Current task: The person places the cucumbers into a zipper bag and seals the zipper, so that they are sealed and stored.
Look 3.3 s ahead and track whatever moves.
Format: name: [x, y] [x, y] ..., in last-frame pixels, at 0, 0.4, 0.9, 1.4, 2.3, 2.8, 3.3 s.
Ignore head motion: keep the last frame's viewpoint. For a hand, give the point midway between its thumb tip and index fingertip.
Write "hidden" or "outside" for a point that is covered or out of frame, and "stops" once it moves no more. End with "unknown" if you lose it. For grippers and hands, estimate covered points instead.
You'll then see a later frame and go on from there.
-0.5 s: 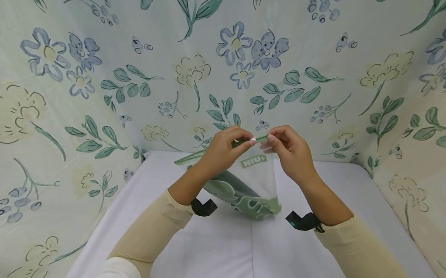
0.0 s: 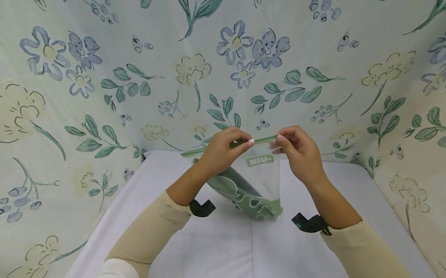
clear zipper bag with green cartoon print, containing cucumbers: [245, 179] [248, 177] [251, 175] [257, 175] [263, 175] [259, 168] [256, 141]
left hand: [257, 143] [254, 145] [250, 145] [241, 142] [219, 140] [222, 133] [222, 129]
right hand: [281, 137] [288, 138] [297, 138] [308, 136] [323, 138] [311, 124] [304, 126]

